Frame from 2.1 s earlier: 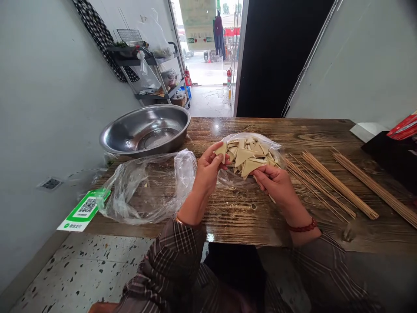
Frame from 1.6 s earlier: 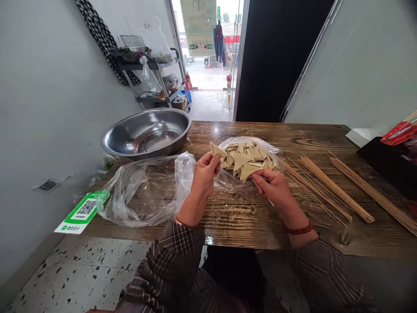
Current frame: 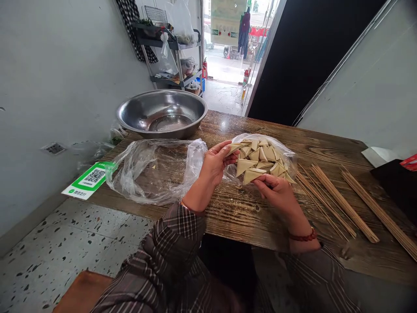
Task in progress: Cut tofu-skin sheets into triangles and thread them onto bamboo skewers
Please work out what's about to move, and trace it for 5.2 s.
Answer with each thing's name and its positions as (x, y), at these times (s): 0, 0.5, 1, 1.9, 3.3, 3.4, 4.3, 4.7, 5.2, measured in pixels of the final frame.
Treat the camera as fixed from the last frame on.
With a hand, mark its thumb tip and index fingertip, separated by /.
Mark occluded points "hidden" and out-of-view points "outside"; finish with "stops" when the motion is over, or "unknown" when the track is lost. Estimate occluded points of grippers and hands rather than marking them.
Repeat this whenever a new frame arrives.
bamboo skewer with tofu-skin triangles: (251, 176) (252, 175) (251, 174) (251, 173) (249, 172) (249, 173) (254, 166) (251, 162) (253, 163)
tofu-skin triangle: (235, 148) (235, 148) (238, 148) (239, 151) (238, 152) (239, 152) (246, 146) (241, 141) (242, 140)
left hand: (233, 145)/(233, 143) (236, 145)/(233, 142) (238, 148)/(235, 144) (237, 145)/(238, 143) (241, 148)/(251, 155) (241, 148)/(251, 155) (256, 161)/(255, 160) (254, 158)/(251, 157) (256, 159)/(253, 160)
right hand: (253, 181)/(251, 186) (253, 180)/(251, 186) (253, 178)/(253, 186) (253, 179)/(252, 185) (250, 178)/(250, 187) (250, 178)/(250, 186) (253, 171)/(249, 175) stops

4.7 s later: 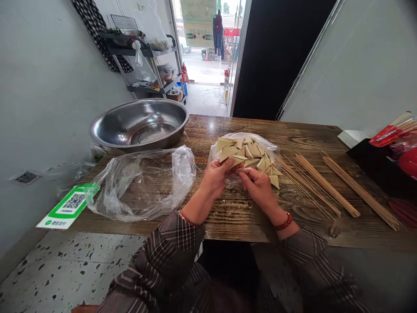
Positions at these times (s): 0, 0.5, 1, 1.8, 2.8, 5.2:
bamboo skewer with tofu-skin triangles: (237, 163) (239, 163) (235, 166) (234, 167) (232, 172) (129, 177)
tofu-skin triangle: (225, 143) (226, 142) (220, 147) (221, 146) (219, 154) (117, 170)
left hand: (237, 159)/(236, 157) (240, 159)/(238, 160) (233, 153)/(235, 153) (218, 145)/(224, 146) (220, 151)/(225, 151) (243, 171)/(242, 167)
right hand: (239, 173)/(236, 177) (241, 171)/(237, 177) (238, 174)/(236, 181) (239, 175)/(235, 178) (237, 178)/(234, 180) (132, 183)/(134, 186)

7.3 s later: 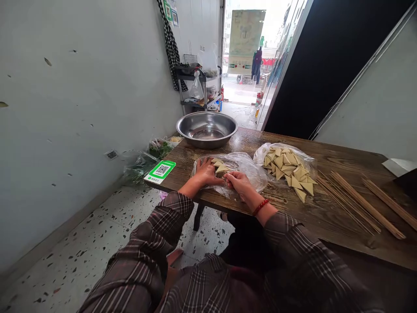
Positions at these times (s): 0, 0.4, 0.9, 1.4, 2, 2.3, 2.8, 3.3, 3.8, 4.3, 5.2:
clear plastic bag: (229, 174) (226, 171) (225, 172) (224, 174) (227, 162) (227, 162) (232, 170) (214, 158) (220, 158) stops
left hand: (223, 182)/(219, 163) (211, 177)/(212, 162) (216, 172)/(217, 164) (223, 186)/(228, 178) (267, 183)/(268, 177) (292, 187)/(297, 182) (252, 176)/(251, 164) (237, 166)/(237, 162) (258, 158)/(257, 152) (275, 166)/(276, 161) (293, 181)/(297, 179)
right hand: (225, 173)/(224, 179) (225, 179)/(224, 183) (221, 181)/(219, 187) (240, 172)/(240, 160) (306, 174)/(300, 170) (333, 191)/(332, 188) (334, 190)/(334, 193) (332, 188)/(330, 191) (329, 188)/(328, 191) (329, 187)/(330, 189) (333, 187)/(331, 190)

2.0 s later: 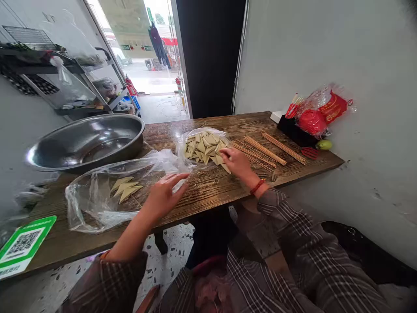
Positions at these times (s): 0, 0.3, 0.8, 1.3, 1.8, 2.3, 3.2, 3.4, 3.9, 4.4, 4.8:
clear plastic bag: (124, 189) (124, 189) (154, 187) (125, 183) (130, 181) (126, 184) stops
tofu-skin triangle: hidden hidden hidden hidden hidden hidden hidden hidden hidden (216, 169) (213, 158)
left hand: (188, 184)/(190, 176) (213, 175)/(216, 168) (181, 180)/(176, 168) (161, 178)/(161, 173) (176, 161)/(174, 154) (183, 167)/(182, 160) (219, 165)/(222, 162) (218, 163)/(220, 162) (216, 165)/(218, 162) (213, 170)/(216, 169) (214, 161)/(212, 161)
right hand: (222, 155)/(218, 153) (248, 158)/(247, 155) (250, 156)/(251, 158) (248, 155)/(248, 158) (246, 156)/(247, 158) (245, 155)/(247, 156) (248, 154)/(249, 156) (249, 151)/(250, 154) (247, 152)/(248, 153) (246, 154)/(248, 157) (250, 151)/(250, 152)

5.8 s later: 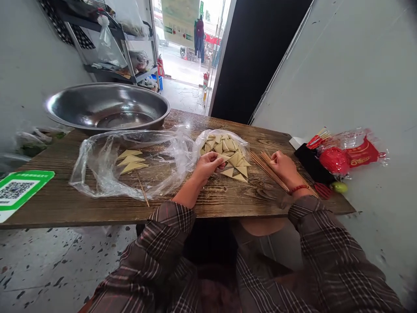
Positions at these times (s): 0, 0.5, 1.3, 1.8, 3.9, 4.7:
bamboo skewer: (274, 163) (259, 162) (229, 161) (227, 162) (229, 165) (231, 165)
left hand: (227, 159)/(221, 161) (220, 153)/(218, 157) (219, 155)/(219, 153) (219, 155)/(220, 153) (227, 153)/(227, 163) (230, 155)/(227, 168)

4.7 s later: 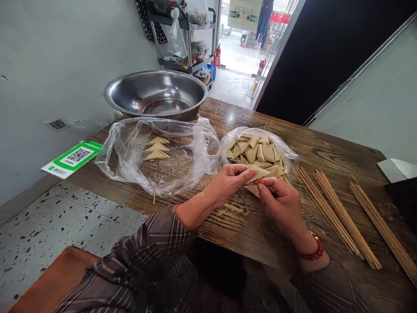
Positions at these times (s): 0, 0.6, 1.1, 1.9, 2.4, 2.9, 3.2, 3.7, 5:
tofu-skin triangle: (259, 173) (258, 174) (251, 170) (261, 171) (282, 160) (279, 161) (277, 163) (278, 163) (256, 177)
bamboo skewer: (261, 182) (259, 181) (256, 180) (263, 178) (284, 169) (282, 170) (280, 171) (281, 172) (259, 182)
tofu-skin triangle: (253, 190) (253, 190) (253, 190) (253, 190) (259, 189) (260, 182) (261, 184) (259, 169) (244, 156)
left hand: (261, 171)/(252, 187) (261, 171)/(255, 184) (255, 165)/(254, 171) (265, 168)/(262, 175) (255, 194)/(263, 188) (256, 180)/(258, 181) (261, 187)/(259, 184) (257, 172)/(255, 176) (246, 153)/(243, 158)
right hand: (258, 185)/(254, 189) (256, 183)/(253, 188) (255, 183)/(252, 186) (260, 177)/(256, 184) (284, 167)/(279, 173) (280, 168)/(276, 175) (279, 169)/(275, 175) (279, 170)/(273, 175) (260, 184)/(257, 189)

